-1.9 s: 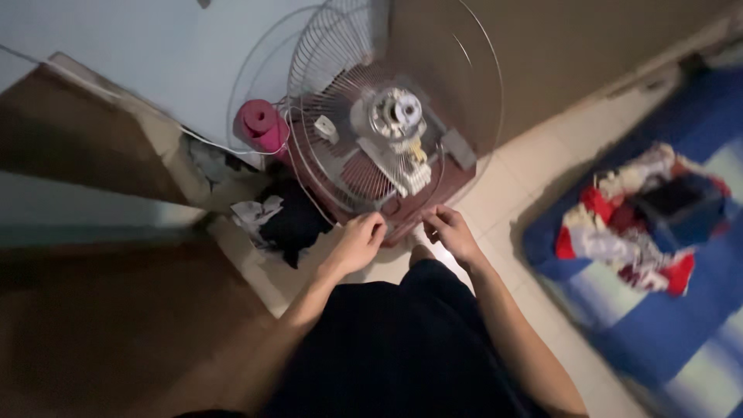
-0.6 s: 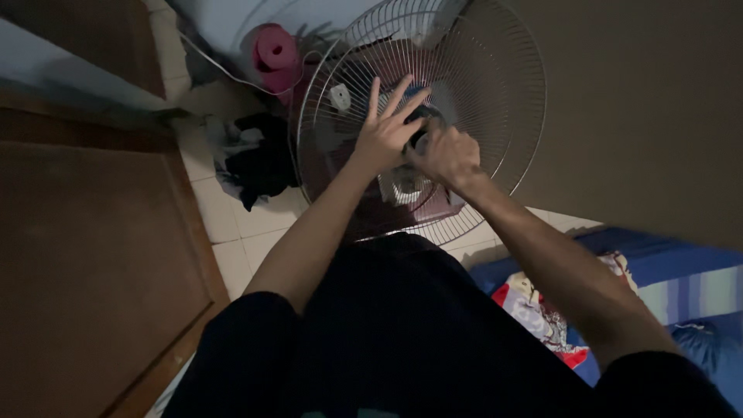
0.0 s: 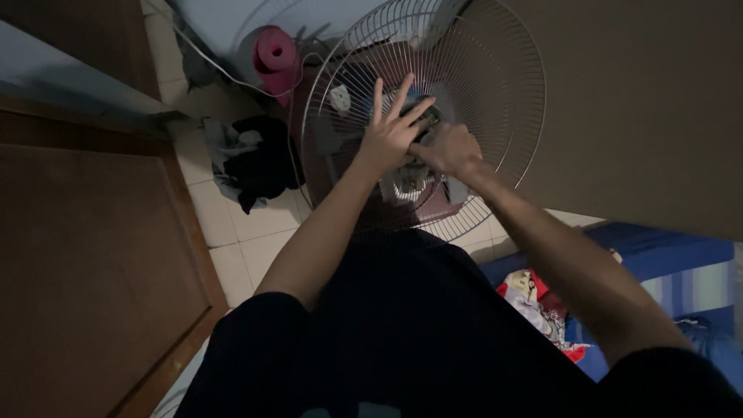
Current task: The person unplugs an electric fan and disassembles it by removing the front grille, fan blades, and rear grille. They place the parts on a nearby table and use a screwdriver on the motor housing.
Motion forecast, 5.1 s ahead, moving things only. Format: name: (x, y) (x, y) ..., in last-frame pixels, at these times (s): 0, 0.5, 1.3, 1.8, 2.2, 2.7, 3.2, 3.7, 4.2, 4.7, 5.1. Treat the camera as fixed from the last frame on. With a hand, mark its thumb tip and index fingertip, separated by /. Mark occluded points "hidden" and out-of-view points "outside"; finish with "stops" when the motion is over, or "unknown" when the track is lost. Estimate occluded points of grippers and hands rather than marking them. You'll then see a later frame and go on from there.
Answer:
grey ribbed plastic cone hub: (425, 134) (429, 138) (425, 134) (428, 135) (468, 141) (496, 195) (464, 348) outside outside outside outside
left hand: (417, 151)/(423, 127) (420, 151)/(424, 126) (409, 146)/(445, 118) (419, 150)/(456, 117) (413, 156)/(448, 114) (407, 170)/(416, 105) (426, 280)/(413, 273) outside outside outside outside
right hand: (410, 148)/(439, 154) (417, 152)/(441, 144) (404, 156)/(443, 150) (405, 150)/(444, 154) (452, 146)/(480, 143) (481, 202)/(494, 197) (453, 352)/(473, 347) outside outside outside outside

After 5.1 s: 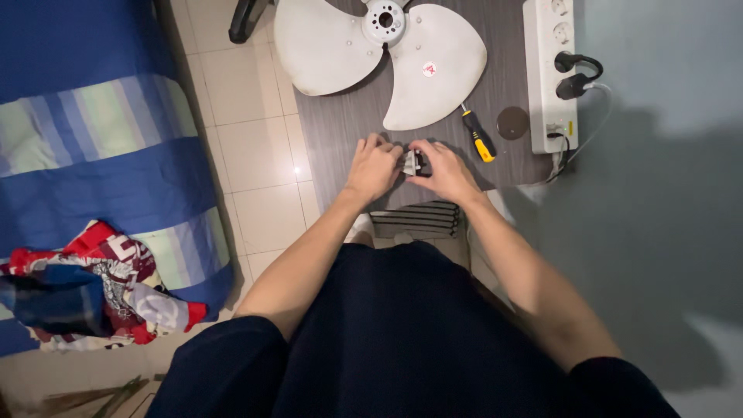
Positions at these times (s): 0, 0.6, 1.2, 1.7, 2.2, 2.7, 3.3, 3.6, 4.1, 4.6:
left hand: (397, 172)/(398, 158) (377, 195)/(367, 176) (376, 392)/(381, 394) outside outside outside outside stops
right hand: (410, 181)/(413, 148) (427, 192)/(433, 150) (416, 292)/(420, 292) outside outside outside outside outside outside outside

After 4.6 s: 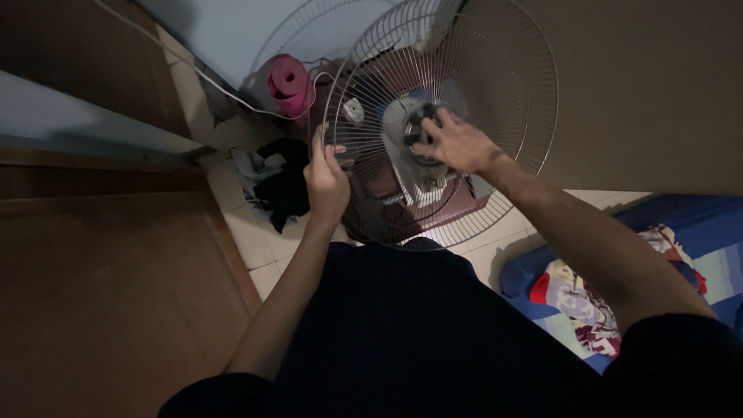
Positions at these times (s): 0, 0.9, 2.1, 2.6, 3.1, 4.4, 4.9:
white plastic ring nut: (428, 137) (434, 132) (439, 136) (439, 135) (437, 135) (445, 140) (439, 140)
left hand: (329, 145)/(325, 121) (332, 148)/(326, 122) (338, 149)/(330, 121) (339, 147)/(333, 121) (343, 149)/(330, 120) (434, 159)/(456, 118) (437, 160)/(429, 139)
right hand: (448, 144)/(415, 146) (436, 156)/(430, 126) (422, 136)/(473, 135) (422, 141)/(459, 125) (426, 154)/(469, 131) (528, 185)/(524, 180) (525, 184)/(517, 178)

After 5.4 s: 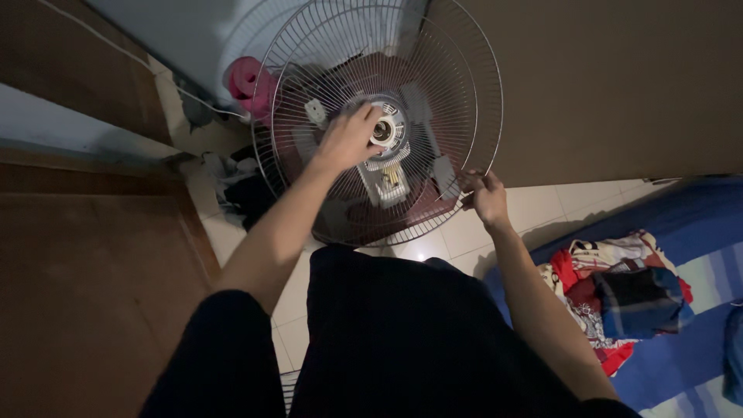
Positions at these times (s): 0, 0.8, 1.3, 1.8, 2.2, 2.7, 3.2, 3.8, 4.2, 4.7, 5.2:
left hand: (379, 150)/(378, 114) (367, 146)/(402, 126) (400, 141)/(371, 115) (369, 148)/(396, 118) (394, 154)/(366, 116) (370, 150)/(392, 116) (396, 148)/(366, 120) (372, 148)/(387, 115) (389, 155)/(361, 135) (379, 153)/(375, 121) (383, 155)/(390, 110)

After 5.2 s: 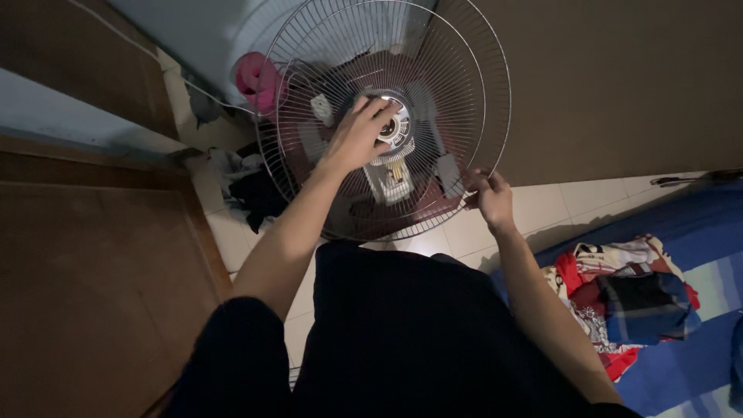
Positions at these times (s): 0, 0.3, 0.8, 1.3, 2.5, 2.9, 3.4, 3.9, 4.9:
white plastic ring nut: (388, 125) (385, 126) (388, 126) (384, 125) (390, 130) (400, 145) (386, 264) outside outside
left hand: (388, 150)/(396, 104) (388, 150)/(374, 121) (383, 153)/(401, 105) (388, 156)/(370, 133) (398, 145)/(380, 114) (412, 160)/(383, 119) (388, 280)/(386, 235) outside outside
right hand: (479, 177)/(473, 172) (479, 178)/(474, 172) (479, 178)/(473, 172) (479, 178)/(474, 172) (478, 176)/(474, 171) (478, 182)/(480, 174) (465, 269)/(469, 250) outside outside

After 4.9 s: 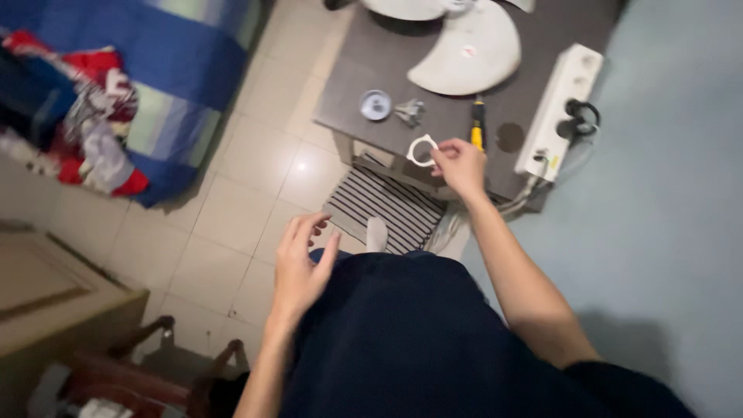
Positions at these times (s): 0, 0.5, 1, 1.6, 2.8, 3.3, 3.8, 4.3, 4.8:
round wire rear fan grille: outside outside outside outside outside outside outside outside (83, 351)
left hand: (337, 234)/(328, 213) (378, 190)/(377, 174) (347, 197)/(343, 195) (177, 377)/(189, 375) outside outside outside outside outside
right hand: (433, 151)/(436, 150) (432, 141)/(435, 140) (440, 133)/(442, 132) (273, 269)/(276, 270) outside outside outside outside (88, 273)/(110, 277)

